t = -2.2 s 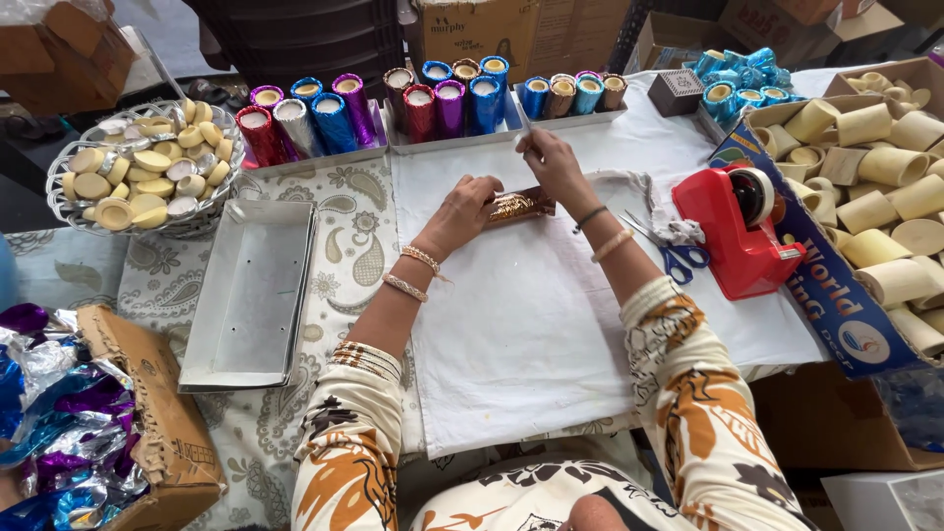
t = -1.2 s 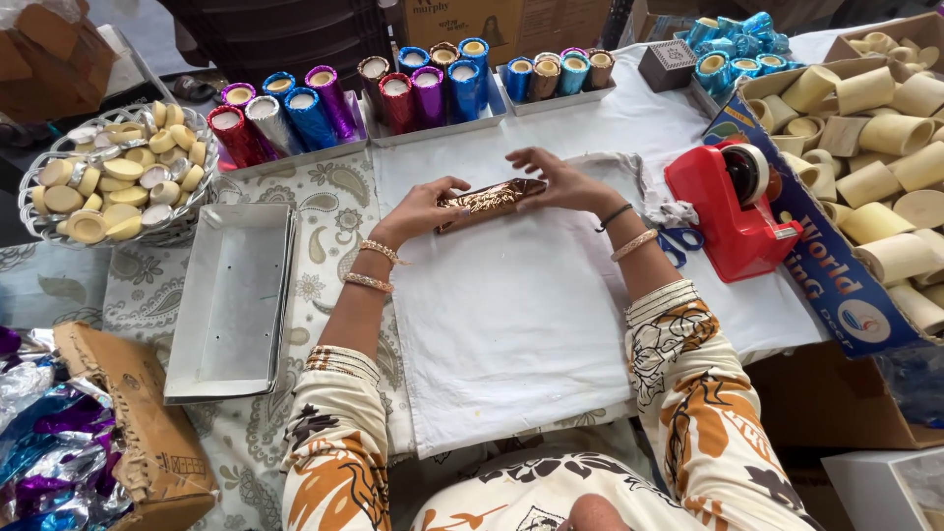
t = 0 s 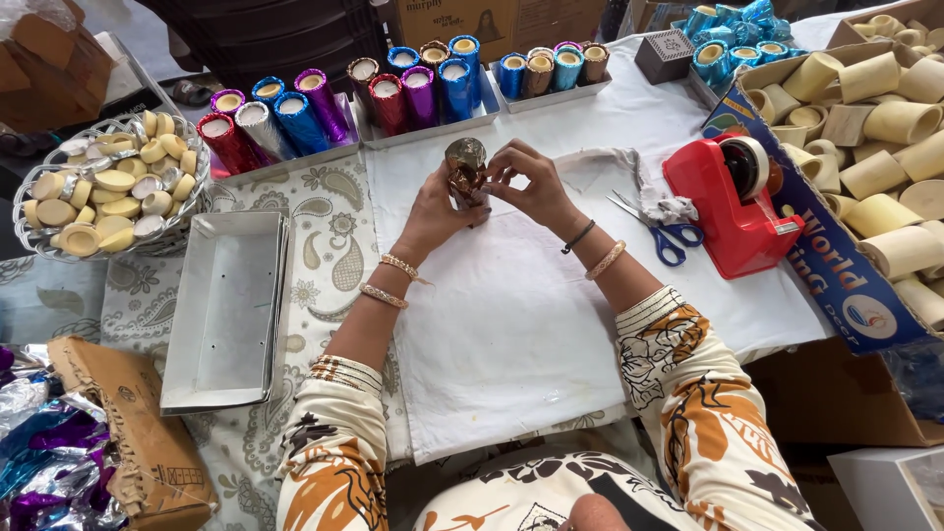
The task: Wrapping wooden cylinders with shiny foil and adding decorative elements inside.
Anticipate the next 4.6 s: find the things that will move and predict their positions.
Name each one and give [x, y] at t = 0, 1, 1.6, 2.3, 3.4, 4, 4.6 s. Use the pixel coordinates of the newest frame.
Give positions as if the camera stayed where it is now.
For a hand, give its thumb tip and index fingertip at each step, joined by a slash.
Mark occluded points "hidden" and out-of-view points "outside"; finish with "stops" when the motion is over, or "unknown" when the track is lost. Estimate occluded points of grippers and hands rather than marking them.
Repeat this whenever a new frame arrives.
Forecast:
copper foil-wrapped cylinder: [468, 177] [479, 193] [484, 191] [477, 194] stops
left hand: [487, 211]/[467, 160] [481, 193]/[456, 176] [481, 204]/[482, 186] [476, 202]/[473, 181] [444, 173]/[447, 162] [471, 196]/[471, 174] [471, 201]/[471, 172]

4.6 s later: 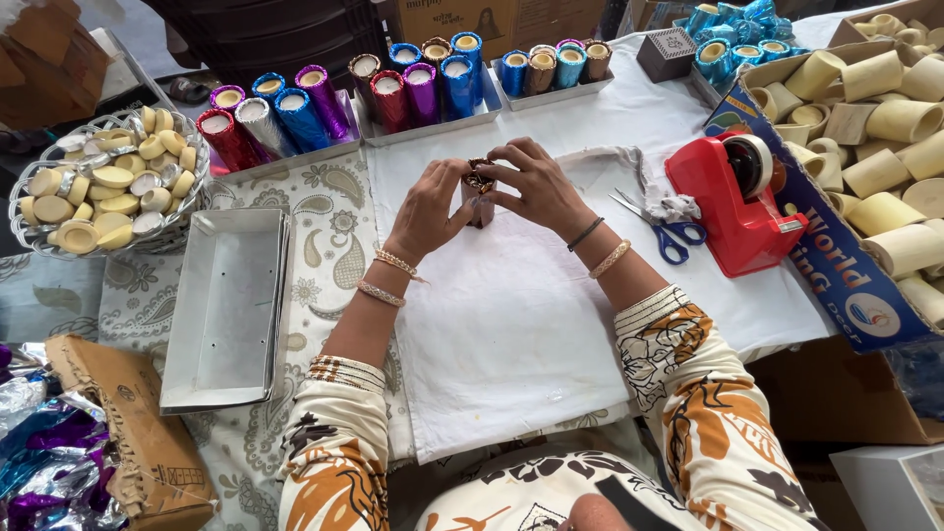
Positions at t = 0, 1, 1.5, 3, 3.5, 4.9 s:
right hand: [484, 198]/[478, 169] [479, 165]/[485, 157] [489, 188]/[482, 175] [483, 192]/[476, 180] [487, 191]/[475, 167] [472, 157]/[474, 153]

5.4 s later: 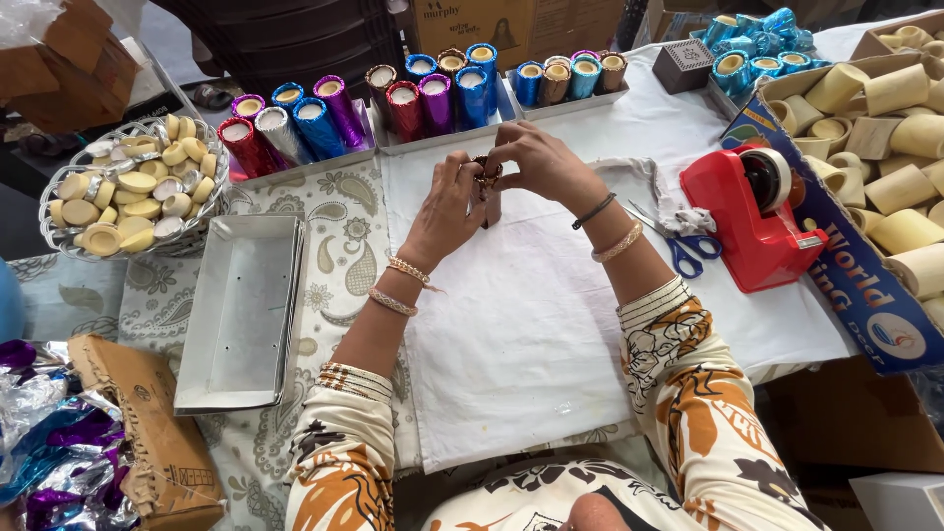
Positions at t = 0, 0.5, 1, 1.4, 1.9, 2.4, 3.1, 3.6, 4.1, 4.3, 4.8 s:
right hand: [491, 192]/[492, 173] [490, 190]/[489, 169] [490, 191]/[493, 181] [494, 175]/[492, 170] [490, 185]/[496, 176] [488, 180]/[497, 171] [487, 187]/[491, 177] [487, 181]/[494, 173] [478, 178]/[495, 169] [480, 176]/[492, 167] [493, 186]/[490, 178]

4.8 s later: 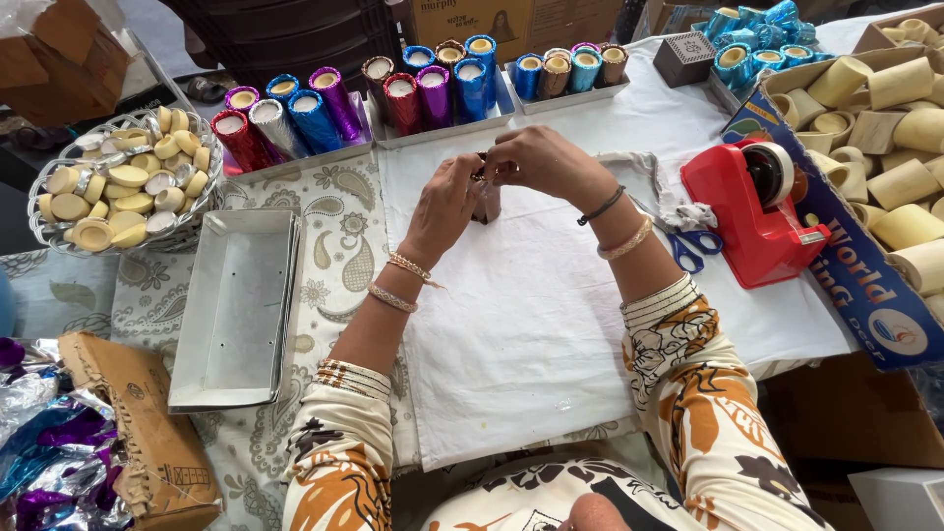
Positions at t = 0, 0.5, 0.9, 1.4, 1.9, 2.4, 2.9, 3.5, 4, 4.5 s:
right hand: [492, 183]/[489, 176] [485, 178]/[484, 172] [488, 178]/[490, 172] [484, 171]/[483, 160] [494, 190]/[491, 171] [487, 152]/[484, 149] [489, 160]/[493, 152] [484, 156]/[487, 153] [493, 191]/[493, 179] [493, 188]/[490, 176]

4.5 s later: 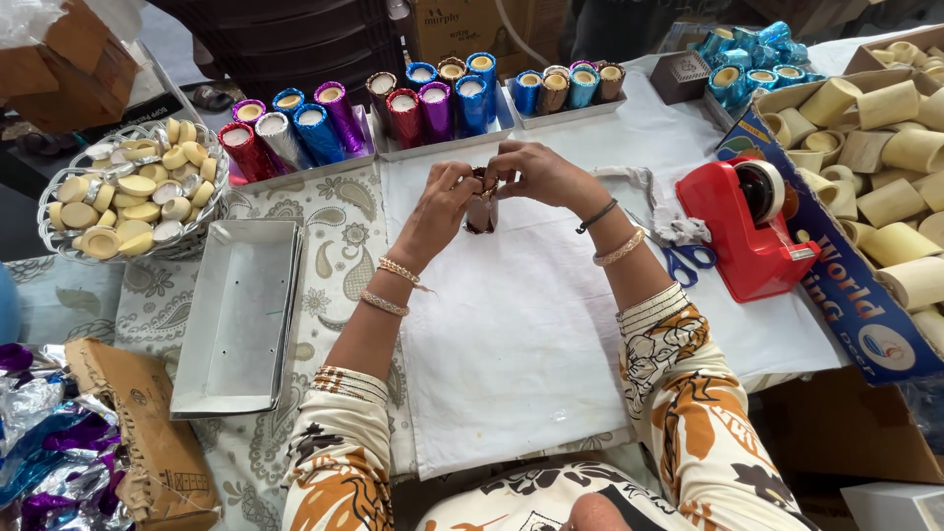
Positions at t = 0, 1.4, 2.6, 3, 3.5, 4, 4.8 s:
copper foil-wrapped cylinder: [481, 202] [477, 197] [456, 193] [457, 193] [456, 168] [490, 172] [478, 199]
left hand: [475, 198]/[479, 189] [475, 196]/[472, 180] [447, 174]/[433, 180] [447, 173]/[432, 179] [410, 160]/[417, 165] [454, 195]/[448, 184] [484, 213]/[472, 175]
right hand: [493, 198]/[490, 185] [496, 177]/[499, 173] [467, 191]/[467, 181] [475, 169]/[476, 165] [474, 196]/[471, 132] [499, 189]/[491, 144] [491, 196]/[477, 158]

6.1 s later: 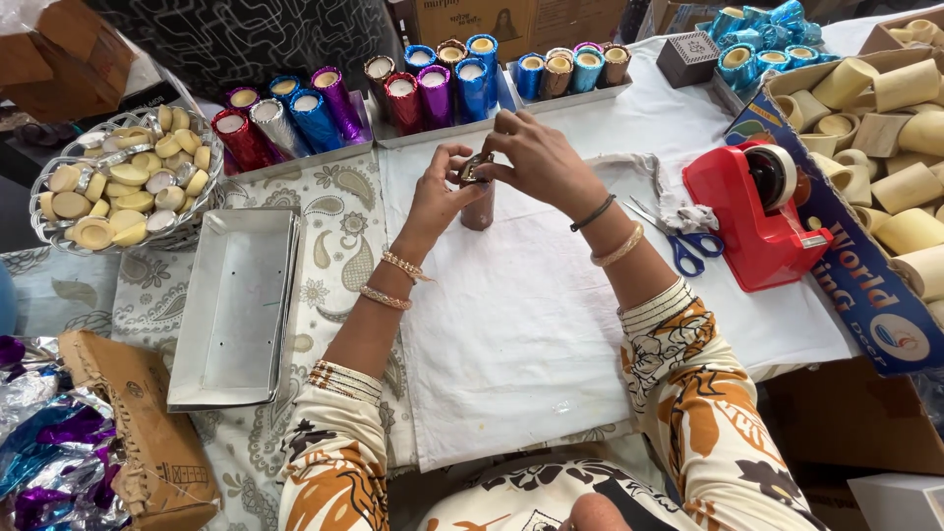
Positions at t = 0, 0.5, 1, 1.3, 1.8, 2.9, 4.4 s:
left hand: [486, 187]/[471, 154] [482, 181]/[474, 162] [479, 173]/[476, 162] [475, 172]/[474, 159] [480, 173]/[474, 154] [475, 171]/[462, 158] [470, 169]/[460, 160]
right hand: [477, 175]/[490, 153] [472, 169]/[475, 160] [476, 153]/[481, 139] [476, 181]/[479, 150] [476, 154]/[482, 134] [479, 168]/[484, 151] [473, 179]/[467, 163]

